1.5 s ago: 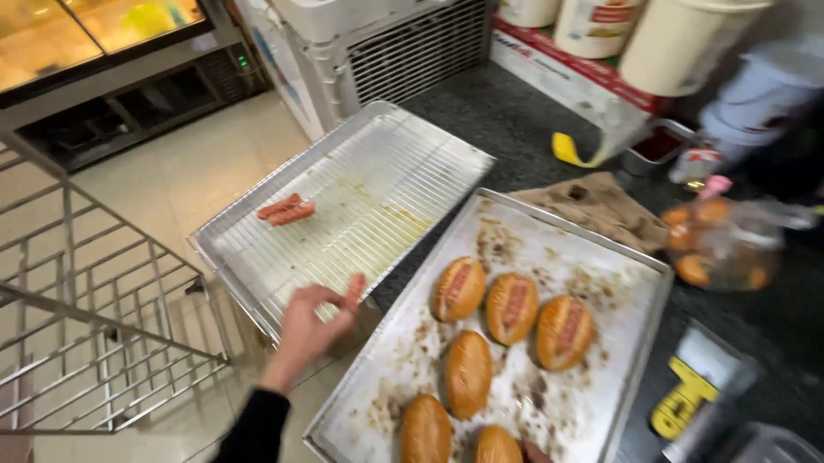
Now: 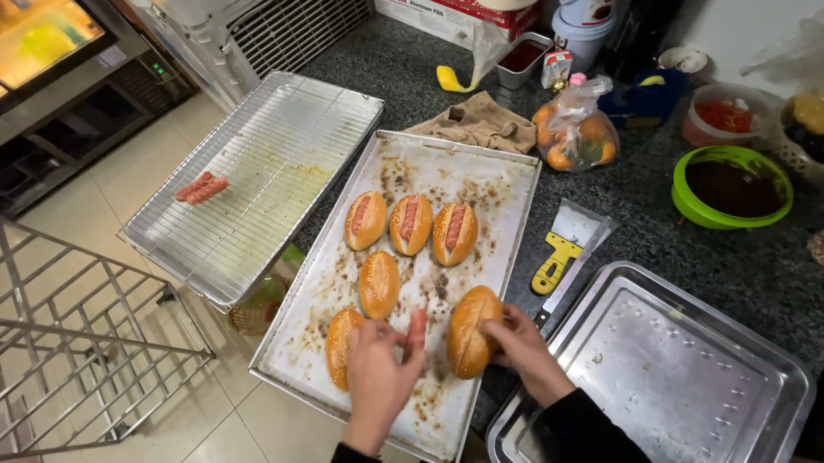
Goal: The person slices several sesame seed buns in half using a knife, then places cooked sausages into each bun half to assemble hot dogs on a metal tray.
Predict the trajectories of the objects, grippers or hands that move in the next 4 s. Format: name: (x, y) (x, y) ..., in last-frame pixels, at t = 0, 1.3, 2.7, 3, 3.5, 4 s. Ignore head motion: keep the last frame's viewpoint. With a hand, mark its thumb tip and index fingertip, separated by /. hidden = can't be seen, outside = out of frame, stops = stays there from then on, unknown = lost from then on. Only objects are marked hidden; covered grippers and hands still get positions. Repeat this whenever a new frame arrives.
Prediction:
sesame seed bun: (474, 332) (470, 332) (458, 347) (452, 349) (449, 337) (454, 330)
cooked sausage: (416, 333) (394, 338) (450, 338) (455, 346) (443, 331) (453, 323)
left hand: (428, 326)/(413, 358) (401, 350)/(390, 344) (445, 351)/(445, 352) (452, 354)/(453, 356) (447, 352)/(440, 341) (423, 328)/(416, 313)
right hand: (479, 322)/(483, 307) (474, 321)/(480, 311) (456, 337)/(462, 323) (460, 342)/(455, 318) (460, 337)/(459, 315) (468, 316)/(480, 306)

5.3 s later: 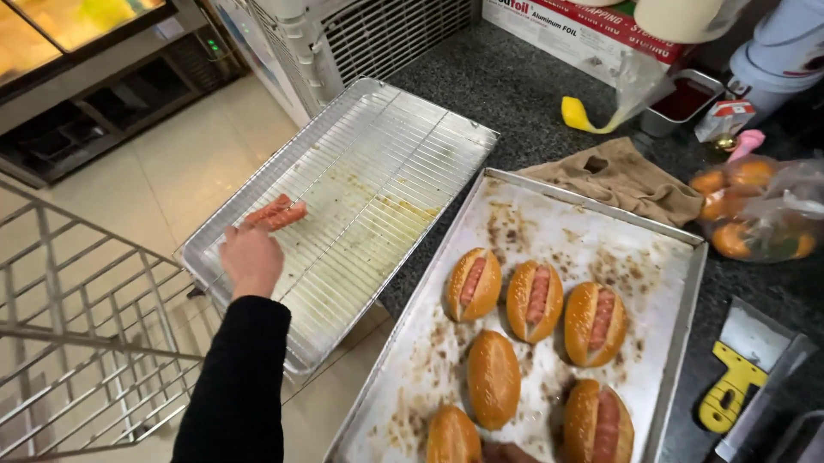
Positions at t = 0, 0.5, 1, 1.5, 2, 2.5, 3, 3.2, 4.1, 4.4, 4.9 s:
sesame seed bun: (493, 378) (490, 378) (482, 377) (512, 386) (541, 444) outside outside outside (528, 404) (524, 378) (524, 378)
sesame seed bun: (452, 437) (452, 437) (452, 437) (452, 437) (452, 437) (452, 437) (452, 437) (452, 437) (452, 437) (448, 458) (457, 436)
cooked sausage: (282, 217) (297, 214) (333, 279) (372, 309) (525, 431) outside outside (536, 451) (530, 390) (530, 380) (530, 380)
left hand: (269, 240)/(264, 233) (302, 217)/(283, 235) (327, 294)/(317, 298) (379, 310)/(354, 360) outside outside outside outside (470, 409)/(454, 377) (323, 346)/(313, 332) (251, 221)/(251, 215)
right hand: (487, 448)/(488, 443) (508, 372)/(533, 357) (478, 365)/(492, 363) (529, 384)/(529, 363) (560, 451)/(553, 418) outside/(567, 440) outside/(570, 451) outside/(579, 443) (546, 426)/(550, 419) outside/(479, 436) unknown

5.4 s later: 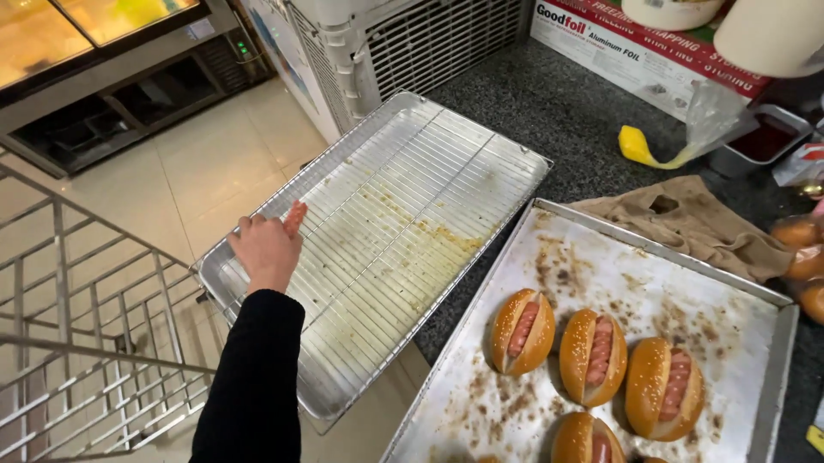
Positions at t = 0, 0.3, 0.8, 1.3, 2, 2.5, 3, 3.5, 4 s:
cooked sausage: (295, 217) (373, 293) outside outside outside outside outside outside outside
left hand: (291, 232)/(277, 235) (370, 308)/(373, 328) outside outside outside outside outside outside outside
right hand: (775, 240)/(774, 251) (632, 459)/(639, 435) outside outside outside outside outside outside outside

